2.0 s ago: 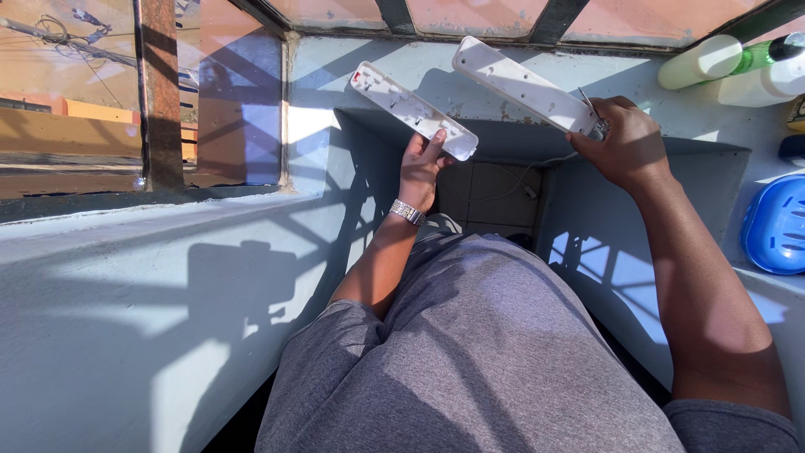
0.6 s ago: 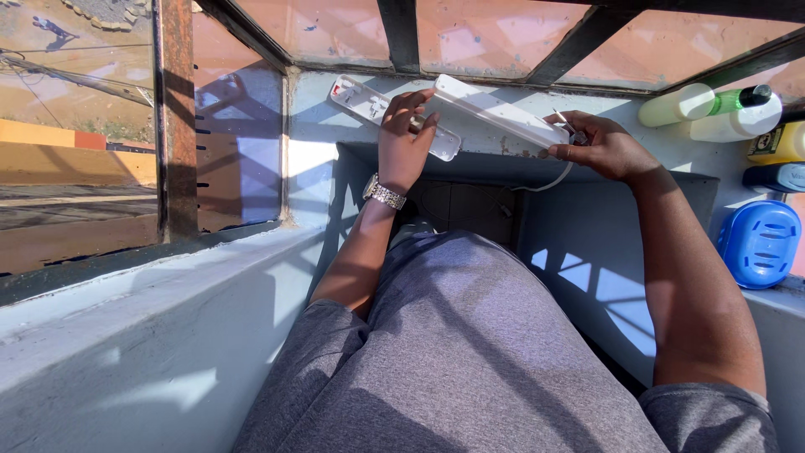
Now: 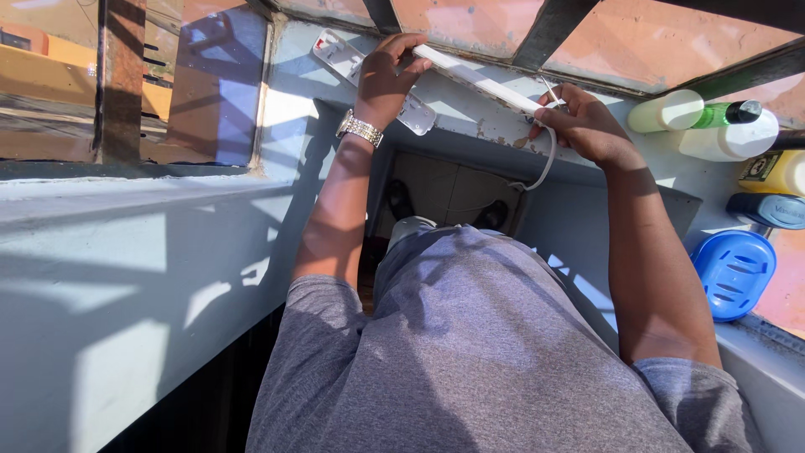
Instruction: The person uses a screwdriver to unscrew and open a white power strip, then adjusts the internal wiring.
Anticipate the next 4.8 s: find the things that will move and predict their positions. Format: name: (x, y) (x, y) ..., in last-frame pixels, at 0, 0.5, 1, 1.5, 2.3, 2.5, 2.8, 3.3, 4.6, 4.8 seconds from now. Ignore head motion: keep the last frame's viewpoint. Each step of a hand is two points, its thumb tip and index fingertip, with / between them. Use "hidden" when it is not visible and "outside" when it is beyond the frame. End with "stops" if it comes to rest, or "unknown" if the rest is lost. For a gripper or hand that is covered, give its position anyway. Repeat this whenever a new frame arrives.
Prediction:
white power strip base with wiring and cord: (481, 81) (486, 98) (487, 97) (491, 103) (495, 86) (490, 105) (494, 103) (498, 94) (529, 92) (526, 92)
clear-handled screwdriver: (556, 101) (571, 107) (579, 104) (588, 118) (604, 107) (584, 116) (586, 115) (597, 113) (626, 123) (621, 122)
left hand: (428, 67)/(423, 39) (432, 65)/(424, 50) (424, 99)/(429, 49) (419, 92)/(428, 57) (411, 78)/(408, 54) (417, 85)/(424, 60) (420, 83)/(430, 57) (416, 79)/(424, 48) (521, 99)/(524, 92) (521, 99)/(524, 94)
right hand: (532, 118)/(529, 110) (548, 107)/(547, 114) (553, 102)/(558, 108) (561, 108)/(566, 121) (572, 99)/(573, 109) (560, 108)/(566, 120) (560, 119)/(568, 130) (566, 110)/(565, 120) (612, 106)/(588, 122) (611, 112)/(588, 124)

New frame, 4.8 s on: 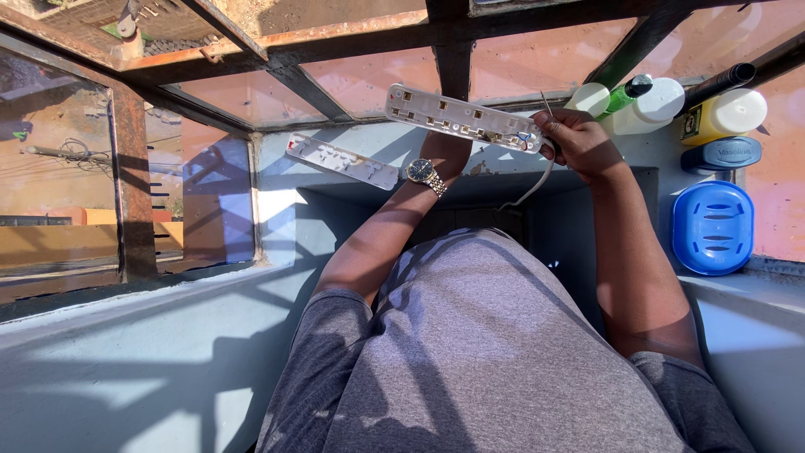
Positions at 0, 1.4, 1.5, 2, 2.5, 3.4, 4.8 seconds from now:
white power strip base with wiring and cord: (465, 120) (444, 122) (439, 128) (428, 130) (426, 132) (428, 141) (419, 159)
clear-handled screwdriver: (551, 116) (520, 107) (512, 109) (499, 112) (499, 117) (496, 121) (520, 131)
left hand: (469, 127)/(471, 122) (393, 171)/(388, 171) (333, 187)/(326, 188) (274, 195)/(272, 193) (285, 187)/(284, 182) (280, 208)/(277, 205) (338, 183)/(332, 153)
right hand: (538, 111)/(526, 127) (510, 105)/(510, 129) (502, 111)/(501, 131) (488, 113)/(490, 134) (490, 117)/(484, 137) (487, 123)/(488, 144) (506, 138)/(498, 148)

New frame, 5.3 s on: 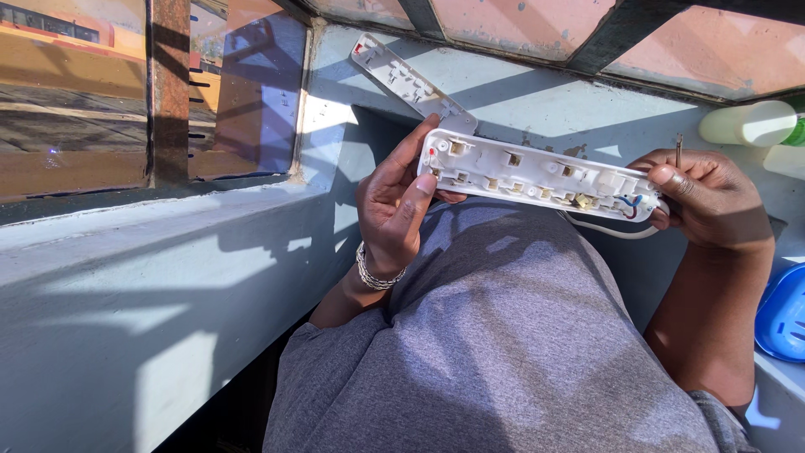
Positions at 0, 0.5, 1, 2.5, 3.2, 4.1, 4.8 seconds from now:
white power strip base with wiring and cord: (541, 176) (520, 175) (476, 164) (464, 180) (470, 172) (471, 173) (480, 181)
clear-handled screwdriver: (678, 161) (662, 170) (629, 172) (655, 191) (662, 194) (604, 208) (578, 212)
left hand: (426, 175)/(427, 123) (407, 173)/(408, 118) (512, 208)/(530, 159) (512, 223)/(526, 173) (513, 216)/(524, 160) (519, 218)/(529, 156) (528, 228)/(535, 164)
right hand: (657, 171)/(628, 180) (646, 178)/(615, 185) (613, 182)/(581, 189) (600, 199)/(606, 186) (603, 195)/(611, 180) (577, 212)/(590, 179) (551, 224)/(546, 191)

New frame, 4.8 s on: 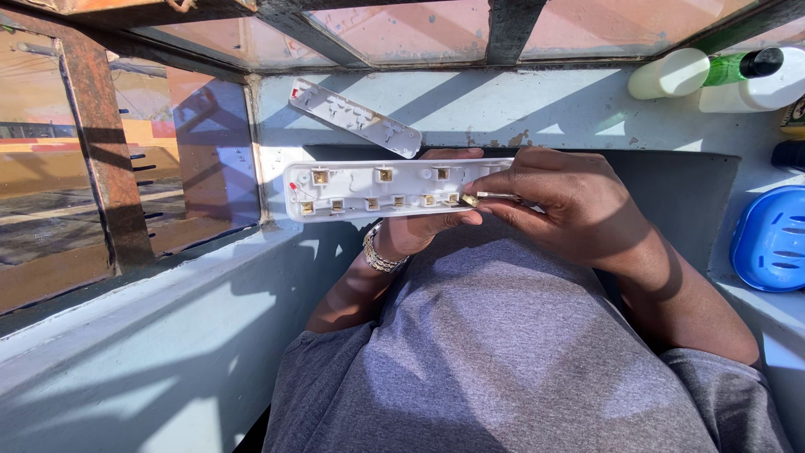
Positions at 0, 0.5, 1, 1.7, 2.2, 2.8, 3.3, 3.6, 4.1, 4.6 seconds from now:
white power strip base with wiring and cord: (415, 187) (418, 182) (417, 190) (417, 197) (420, 195) (418, 205) (437, 210) (428, 216) (395, 161) (424, 135)
clear-handled screwdriver: (509, 198) (503, 195) (493, 196) (630, 175) (605, 162) (534, 221) (537, 223) (580, 243) (589, 205) (525, 203)
left hand: (476, 220)/(469, 156) (476, 219)/(477, 163) (476, 223)/(478, 176) (461, 239)/(473, 172) (472, 239)/(487, 169) (480, 244)/(485, 173) (495, 234)/(500, 168) (492, 233)/(492, 168) (445, 222)/(467, 149) (438, 217)/(477, 170)
right hand: (488, 215)/(474, 185) (484, 207)/(473, 182) (478, 210)/(471, 182) (570, 180)/(571, 159) (585, 180)/(599, 130) (574, 244)/(546, 217) (553, 250)/(549, 223) (582, 262)/(577, 233) (604, 228)/(619, 196) (548, 224)/(552, 197)

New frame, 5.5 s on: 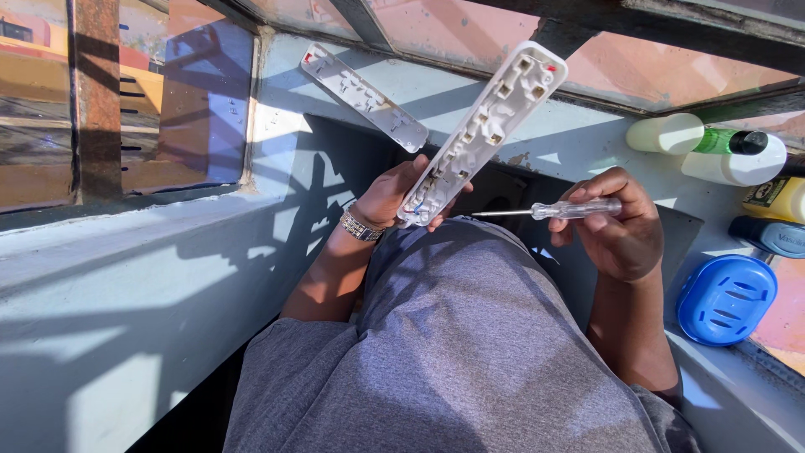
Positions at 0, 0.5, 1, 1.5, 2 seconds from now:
white power strip base with wiring and cord: (482, 136) (519, 168) (513, 191) (497, 221) (504, 193)
clear-handled screwdriver: (548, 210) (552, 213) (579, 228) (587, 170) (589, 158)
left hand: (412, 154)/(464, 179) (458, 180)/(488, 178) (461, 182)/(479, 198) (459, 194)/(453, 218) (364, 219)/(363, 235)
right hand: (592, 215)/(584, 196) (587, 219)/(583, 205) (615, 246)/(613, 230) (586, 217)/(597, 196) (607, 194)/(609, 186)

